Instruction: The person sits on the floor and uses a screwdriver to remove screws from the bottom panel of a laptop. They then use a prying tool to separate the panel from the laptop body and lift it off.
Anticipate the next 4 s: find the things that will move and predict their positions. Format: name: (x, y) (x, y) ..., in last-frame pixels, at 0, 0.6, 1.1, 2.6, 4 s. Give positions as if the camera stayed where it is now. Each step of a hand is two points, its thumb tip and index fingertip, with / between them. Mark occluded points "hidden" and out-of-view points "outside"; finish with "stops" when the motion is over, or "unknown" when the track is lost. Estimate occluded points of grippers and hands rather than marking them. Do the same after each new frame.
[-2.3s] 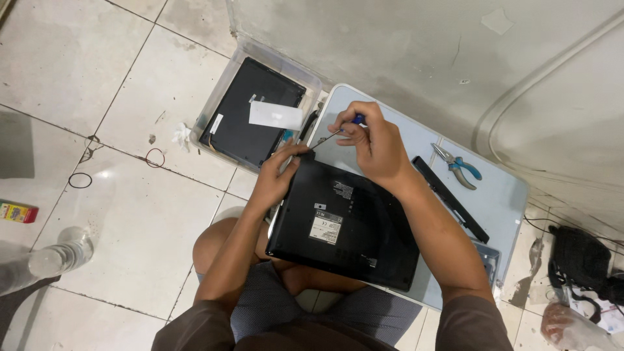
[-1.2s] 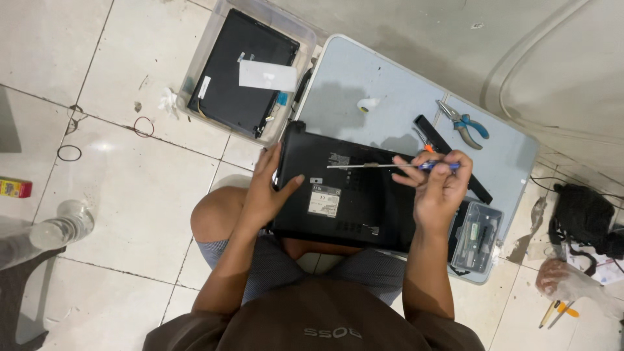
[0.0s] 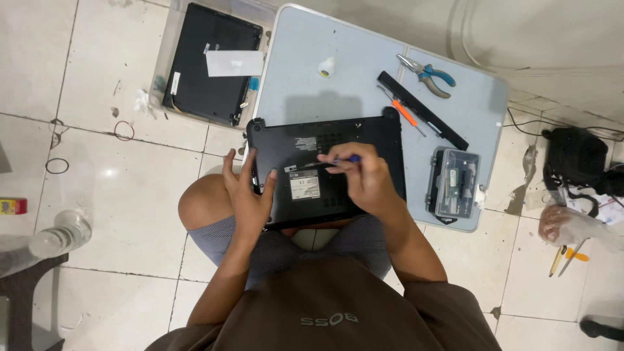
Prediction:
black laptop with vents and white label: (328, 172) (335, 167) (341, 172) (335, 170) (324, 161)
blue-handled screwdriver: (330, 163) (264, 194) hidden hidden (371, 186)
left hand: (273, 174)/(253, 150) (268, 186)/(259, 163) (288, 171)/(292, 172) (288, 188)/(237, 175) (291, 217)/(291, 178)
right hand: (342, 162)/(340, 156) (265, 195)/(262, 184) (288, 196)/(277, 166) (303, 161)/(285, 149) (389, 188)/(391, 179)

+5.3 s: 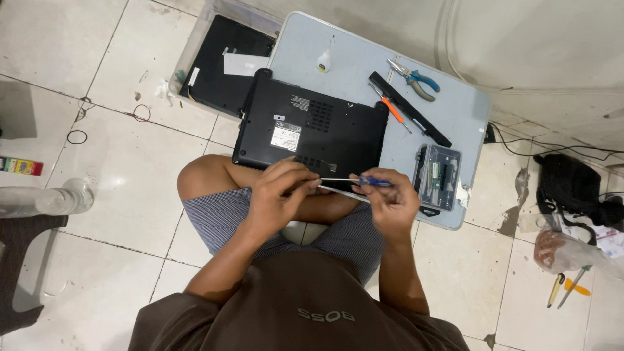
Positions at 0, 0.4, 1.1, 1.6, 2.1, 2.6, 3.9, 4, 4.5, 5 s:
blue-handled screwdriver: (355, 180) (350, 169) (350, 170) (348, 185) (339, 167) (330, 171) (317, 173) (315, 174) hidden hidden
left hand: (317, 182)/(318, 177) (264, 156)/(269, 154) (278, 172)/(277, 168) (281, 185)/(283, 179) (256, 147)/(231, 160) (262, 172)/(250, 173) (296, 188)/(294, 185) (296, 188)/(294, 186) (292, 188)/(263, 188) (311, 178)/(306, 176)
right hand: (365, 186)/(375, 176) (379, 175)/(395, 166) (383, 174)/(397, 166) (382, 187)/(396, 193) (366, 171)/(378, 164) (354, 172)/(361, 168) (322, 171)/(314, 169) (319, 172)/(309, 173) (297, 167)/(335, 169) (293, 166)/(331, 169)

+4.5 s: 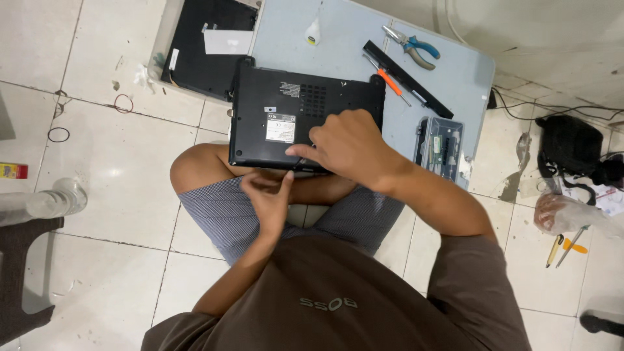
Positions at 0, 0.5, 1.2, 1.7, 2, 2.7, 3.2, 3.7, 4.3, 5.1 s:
left hand: (288, 173)/(258, 175) (306, 162)/(300, 161) (307, 169)/(300, 158) (304, 168)/(299, 162) (297, 164)/(302, 167) (300, 167)/(298, 166) (307, 177)/(291, 159) (299, 170)/(296, 168) stops
right hand: (290, 154)/(331, 153) (286, 153)/(326, 152) (306, 164)/(315, 155) (302, 178)/(305, 155) (302, 172)/(321, 170) (293, 177)/(309, 167) (297, 185)/(287, 154) (304, 176)/(310, 165) (298, 180)/(297, 153) (299, 169)/(316, 161)

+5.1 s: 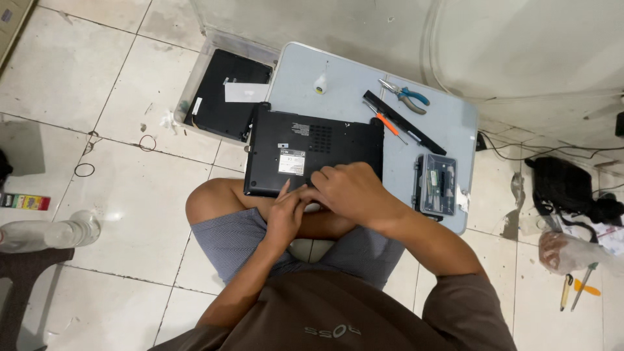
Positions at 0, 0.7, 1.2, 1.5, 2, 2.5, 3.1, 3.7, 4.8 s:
black laptop with vents and white label: (315, 159) (312, 158) (312, 163) (304, 170) (305, 166) (304, 173) (303, 181) stops
blue-handled screwdriver: hidden (396, 173) (445, 181) (440, 171) hidden hidden (443, 170) stops
long black laptop battery: (405, 123) (405, 123) (405, 123) (405, 123) (403, 123) (398, 101) (322, 120) (316, 131) (316, 134)
left hand: (306, 198)/(308, 196) (292, 209)/(269, 205) (303, 185)/(308, 210) (296, 195)/(293, 200) (261, 165)/(245, 173) (256, 180)/(254, 179) (247, 186)/(256, 187) stops
right hand: (309, 194)/(324, 187) (405, 183)/(413, 174) (443, 195)/(446, 198) (441, 180)/(449, 184) (398, 131)/(407, 115) (400, 107)/(401, 96) (336, 126)/(328, 114) (327, 134)/(316, 122) (322, 138)/(322, 126)

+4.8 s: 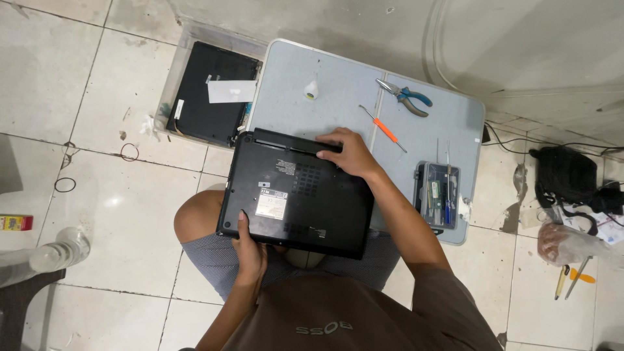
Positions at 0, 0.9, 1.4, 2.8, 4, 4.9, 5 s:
black laptop with vents and white label: (298, 197) (299, 197) (300, 196) (311, 247) (351, 177) stops
long black laptop battery: (310, 147) (309, 149) (309, 149) (317, 199) (362, 154) stops
left hand: (240, 209)/(247, 208) (237, 206)/(243, 208) (240, 207)/(247, 207) (189, 229)/(249, 218) (290, 139)/(282, 125) (289, 134)/(285, 131) (288, 131)/(285, 128)
right hand: (317, 153)/(317, 139) (269, 158)/(281, 138) (280, 146)/(281, 134) (372, 206)/(368, 201) (419, 174)/(428, 159) (414, 174)/(424, 160) (414, 171)/(424, 157)

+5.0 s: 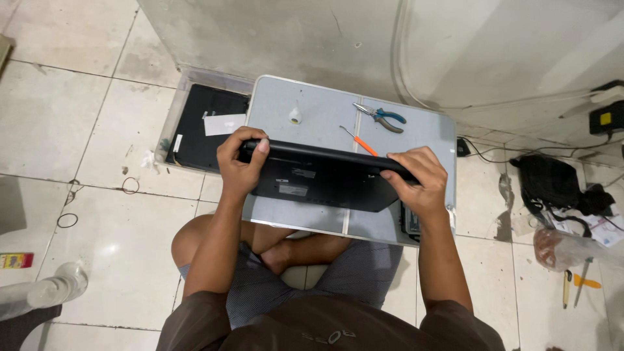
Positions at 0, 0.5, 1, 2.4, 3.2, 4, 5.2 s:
black laptop with vents and white label: (326, 178) (325, 176) (323, 179) (300, 222) stops
blue-handled screwdriver: (427, 193) (427, 193) (427, 193) (427, 193) (427, 193) (409, 176) (306, 158)
long black laptop battery: (331, 156) (332, 156) (350, 132) (321, 162) (315, 157) stops
left hand: (266, 139)/(265, 138) (268, 146)/(262, 138) (257, 159)/(252, 152) (250, 164)/(245, 181) (262, 161)/(239, 157) (279, 195)/(272, 167) (294, 205)/(280, 172)
right hand: (380, 167)/(387, 153) (388, 171)/(397, 154) (402, 167)/(415, 153) (357, 169)/(357, 169) (348, 166)/(354, 161) (413, 177)/(415, 173) (305, 156)/(307, 156)

